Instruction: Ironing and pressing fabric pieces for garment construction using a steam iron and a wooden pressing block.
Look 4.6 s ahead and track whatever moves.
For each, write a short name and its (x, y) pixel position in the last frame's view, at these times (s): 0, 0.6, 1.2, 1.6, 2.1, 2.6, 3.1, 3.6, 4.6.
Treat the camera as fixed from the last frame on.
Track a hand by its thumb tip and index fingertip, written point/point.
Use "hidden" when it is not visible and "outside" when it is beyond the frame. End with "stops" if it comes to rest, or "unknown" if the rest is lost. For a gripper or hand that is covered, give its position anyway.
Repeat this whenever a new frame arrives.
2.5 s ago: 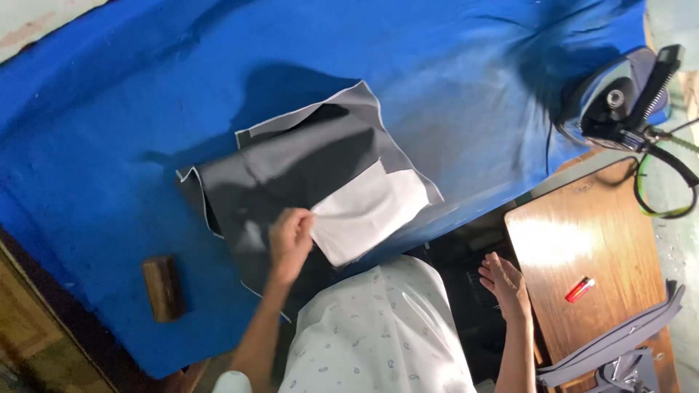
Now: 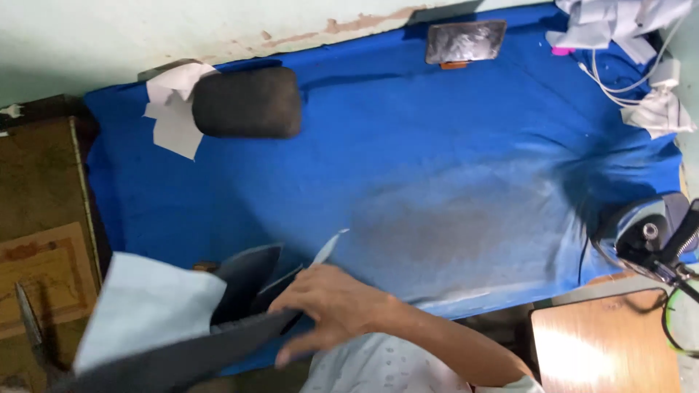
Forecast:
dark gray garment piece with white lining: (202, 322) (311, 265) (361, 255) (352, 248) (347, 245) stops
right hand: (288, 348)/(279, 316) (425, 226)/(409, 226) (413, 268)/(419, 245) (453, 247)/(458, 240) (444, 247)/(447, 244) (451, 252)/(444, 243) (454, 254)/(445, 247) (458, 247)/(460, 236) (448, 243)/(462, 248)

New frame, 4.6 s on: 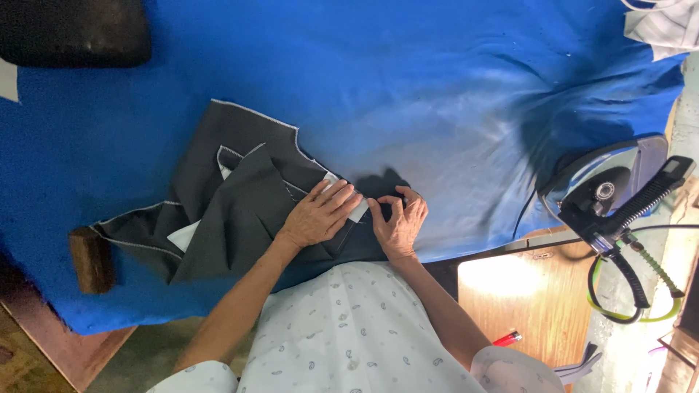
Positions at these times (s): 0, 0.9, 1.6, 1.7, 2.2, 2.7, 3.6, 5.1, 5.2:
steam iron with black handle: (609, 191) (613, 195) (402, 246) (399, 245) (395, 238) (388, 220) (388, 208) (356, 189) (354, 187)
left hand: (350, 213)/(365, 198) (346, 216)/(361, 199) (351, 215)/(367, 201) (352, 216)/(368, 202) (352, 215)/(367, 200) (335, 197)/(345, 185) (322, 194)/(332, 180) (298, 174)/(309, 160) (297, 173)/(308, 159)
right hand: (368, 199)/(384, 205) (676, 164)/(641, 182) (387, 244)/(411, 255) (386, 245)/(407, 255) (378, 244)/(401, 248) (366, 238)/(391, 239) (366, 233)/(393, 228) (329, 211)/(362, 203) (328, 213)/(361, 205)

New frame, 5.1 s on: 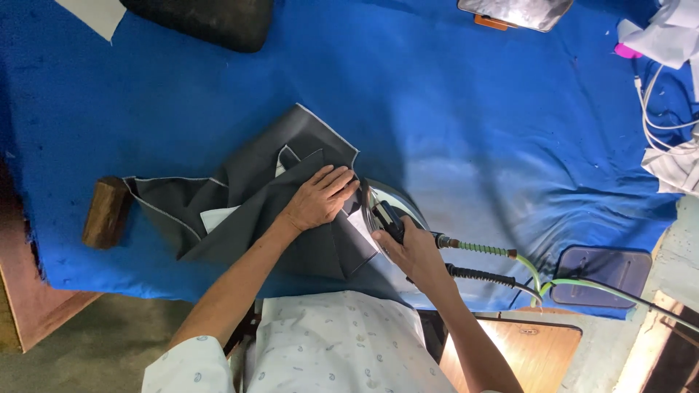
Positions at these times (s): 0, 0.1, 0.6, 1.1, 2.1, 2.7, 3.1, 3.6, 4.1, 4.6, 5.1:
steam iron with black handle: (393, 222) (392, 219) (390, 216) (389, 215) (384, 228) (387, 227) (387, 226) (387, 223) (385, 224) (387, 219) (412, 239)
wooden pressing block: (106, 212) (106, 212) (106, 212) (106, 212) (94, 198) (88, 197) (105, 194) (89, 187) (88, 192) (296, 135) (371, 157)
left hand: (344, 192)/(360, 182) (345, 191)/(359, 182) (357, 162)/(345, 149) (279, 150)/(278, 144) (104, 197)/(63, 176) (77, 204)/(56, 190) (108, 204)/(72, 190) (106, 192)/(60, 176) (108, 201)/(56, 170) (320, 154)/(281, 104) (393, 168)/(363, 124)
right hand: (370, 235)/(396, 236) (368, 236)/(395, 238) (364, 230)/(392, 231) (366, 227)/(395, 226) (363, 229)/(394, 237) (374, 227)/(399, 241) (373, 229)/(396, 227) (364, 227)/(394, 234) (366, 227)/(396, 232) (363, 231)/(394, 230) (388, 265)/(412, 260)

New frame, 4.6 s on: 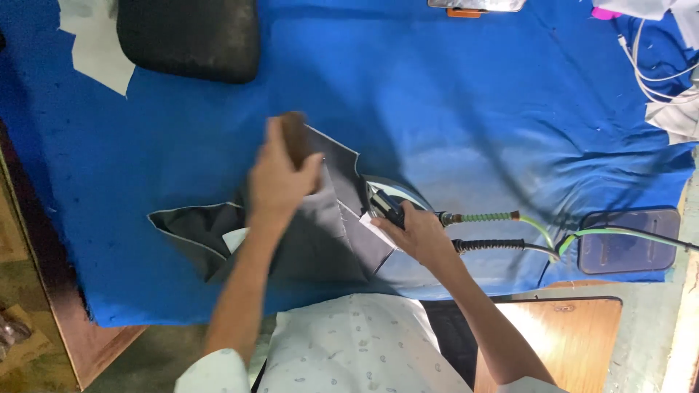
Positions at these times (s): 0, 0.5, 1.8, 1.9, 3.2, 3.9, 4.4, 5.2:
steam iron with black handle: (393, 211) (421, 226) (416, 231) (416, 231) (407, 224) (407, 224) (405, 224) (412, 230)
wooden pressing block: (294, 144) (370, 155) (369, 152) (369, 152) (371, 148) (387, 119) (387, 119) (372, 155)
left hand: (318, 157)/(276, 118) (391, 161)/(355, 125) (375, 196)/(382, 184) (370, 203)/(387, 195) (393, 157)/(355, 114) (351, 200)/(368, 186) (354, 187)/(364, 175) (390, 161)/(372, 116)
right hand: (372, 225)/(402, 221) (401, 254)/(425, 247) (393, 252)/(417, 250) (396, 254)/(419, 250) (387, 248)/(412, 245) (385, 246)/(410, 246) (388, 252)/(411, 246) (392, 252)/(415, 250)

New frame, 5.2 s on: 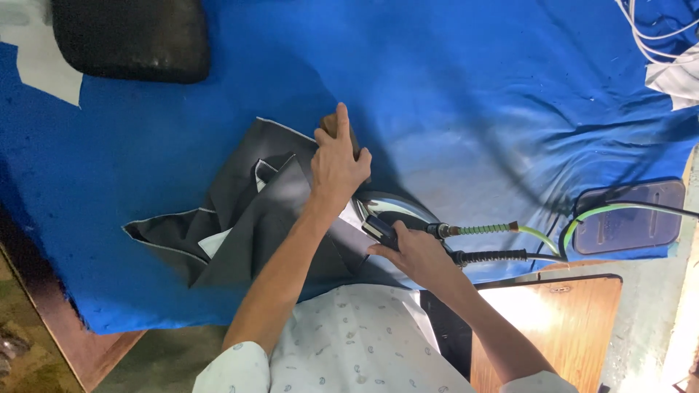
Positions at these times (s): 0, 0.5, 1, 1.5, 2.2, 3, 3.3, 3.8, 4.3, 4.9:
dark gray garment piece with white lining: (262, 211) (262, 211) (262, 211) (262, 211) (262, 211) (262, 211) (262, 211) (262, 211) (263, 214) (279, 211)
steam iron with black handle: (393, 224) (411, 233) (423, 243) (431, 246) (495, 259) (603, 230) stops
wooden pressing block: (345, 148) (353, 164) (359, 178) (368, 188) stops
left hand: (364, 154)/(340, 106) (375, 164)/(343, 125) (383, 176)/(349, 139) (393, 185)/(358, 151) (389, 245)/(398, 228) (394, 247)/(396, 229) (392, 246)/(399, 237) (390, 250)/(399, 241) (377, 258)/(387, 250) (368, 213)/(398, 206)
right hand: (372, 250)/(399, 244) (394, 263)/(419, 253) (412, 279)/(433, 268) (415, 277)/(439, 268) (480, 281)/(500, 283) (653, 206)/(634, 236) (644, 199)/(625, 228) (392, 222)/(408, 219) (395, 224)/(408, 224) (396, 225)/(409, 229)

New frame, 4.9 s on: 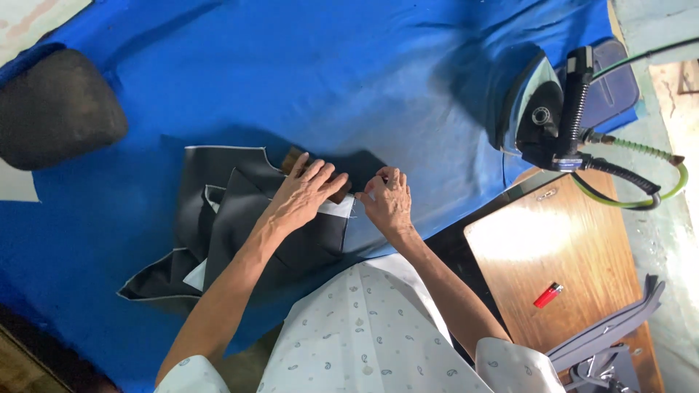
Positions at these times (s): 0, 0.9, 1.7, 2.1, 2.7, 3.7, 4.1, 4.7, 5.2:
dark gray garment piece with white lining: (242, 224) (242, 224) (242, 224) (242, 224) (242, 224) (251, 229) (248, 227) (249, 242) (270, 225)
wooden pressing block: (316, 176) (325, 183) (326, 182) (326, 181) (324, 180) (278, 87) stops
left hand: (325, 194)/(347, 176) (341, 203)/(355, 183) (342, 205)/(358, 184) (344, 204)/(359, 183) (342, 202)/(357, 183) (227, 197)/(217, 191) (234, 200)/(229, 196) (283, 308)/(297, 306) (337, 204)/(338, 174)
right hand: (358, 195)/(370, 194) (412, 249)/(416, 251) (434, 266)/(435, 269) (430, 270)/(429, 272) (427, 270)/(427, 272) (447, 279)/(439, 279) (449, 293)/(428, 271) (313, 299)/(309, 297) (365, 295)/(378, 283)

